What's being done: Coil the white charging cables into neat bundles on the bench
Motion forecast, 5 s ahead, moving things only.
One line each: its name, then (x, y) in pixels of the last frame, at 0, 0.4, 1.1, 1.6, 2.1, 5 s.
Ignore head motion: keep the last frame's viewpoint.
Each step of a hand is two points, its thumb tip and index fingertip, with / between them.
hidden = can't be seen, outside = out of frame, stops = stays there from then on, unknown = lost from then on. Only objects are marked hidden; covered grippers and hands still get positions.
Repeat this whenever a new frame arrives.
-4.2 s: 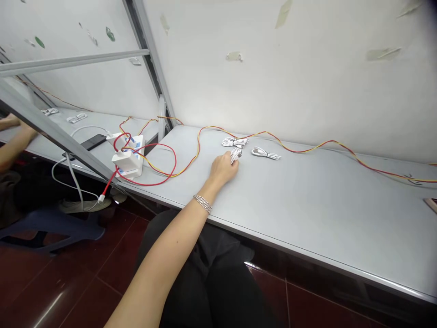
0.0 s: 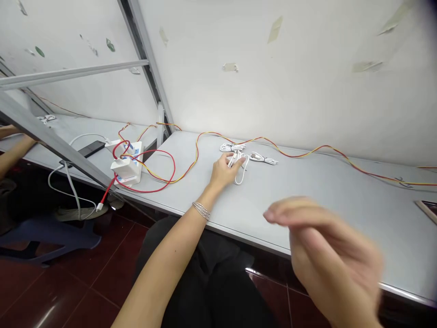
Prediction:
left hand: (243, 158)/(234, 156) (247, 155)/(243, 156) (248, 155)/(246, 154) (252, 166)/(252, 161) (252, 167)/(253, 166) (241, 169)/(244, 170)
right hand: (272, 208)/(265, 210) (247, 162)/(251, 163) (243, 161)/(239, 164) (243, 164)/(240, 162) (243, 165)/(242, 172) unknown

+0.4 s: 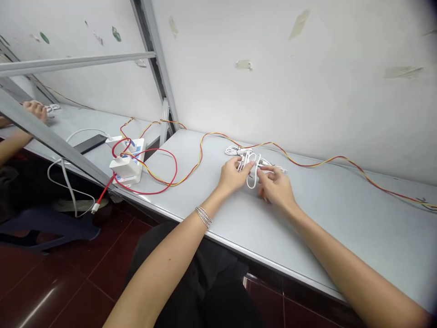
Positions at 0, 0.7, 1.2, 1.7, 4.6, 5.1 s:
left hand: (255, 162)/(250, 162) (257, 162)/(255, 161) (260, 175)/(261, 169) (260, 176)/(261, 174) (247, 176)/(250, 177) (255, 172)/(254, 169)
right hand: (254, 170)/(259, 170) (251, 170)/(246, 171) (251, 172)/(247, 168) (250, 173)/(248, 180) unknown

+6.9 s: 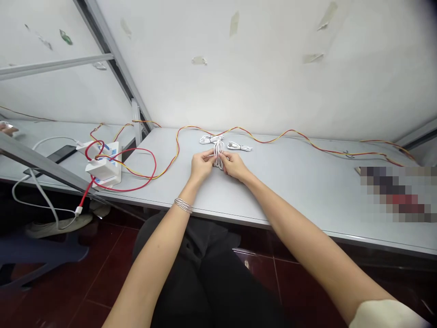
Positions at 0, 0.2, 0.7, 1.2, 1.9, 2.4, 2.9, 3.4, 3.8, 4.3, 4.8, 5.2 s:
left hand: (219, 156)/(219, 149) (220, 155)/(218, 149) (221, 158)/(217, 151) (223, 157)/(219, 151) (224, 156)/(221, 154) (219, 161)/(220, 157) (219, 162)/(221, 160) (219, 159)/(218, 156) (221, 160)/(219, 155) (220, 161)/(221, 158) (223, 161)/(219, 153) (222, 160)/(219, 153)
right hand: (216, 152)/(220, 163) (216, 154)/(215, 160) (217, 155)/(214, 154) (218, 155)/(213, 158) (216, 156)/(216, 163) (215, 156)/(215, 164) (215, 154)/(217, 165) stops

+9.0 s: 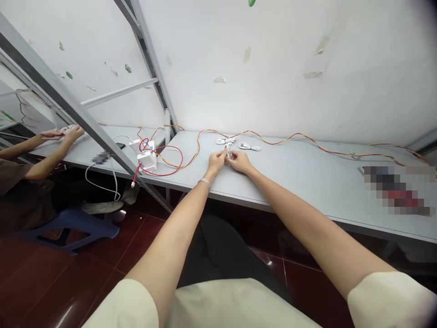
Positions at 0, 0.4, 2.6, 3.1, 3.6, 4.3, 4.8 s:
white charging cable: (229, 152) (229, 151) (231, 148) (237, 144) (236, 145) (233, 147) (233, 148)
black twist tie: hidden hidden hidden (228, 153) (226, 151) (223, 147) (222, 144)
left hand: (227, 149)/(225, 159) (226, 148)/(223, 161) (227, 145)/(228, 156) (220, 137)/(220, 140) (230, 156)/(231, 153) (222, 146)/(225, 148) (222, 143)/(223, 144)
right hand: (224, 157)/(231, 161) (225, 158)/(229, 160) (226, 151)/(233, 158) (232, 143)/(235, 152) (230, 144)/(235, 152) (228, 147)/(233, 154) (227, 148)/(232, 155)

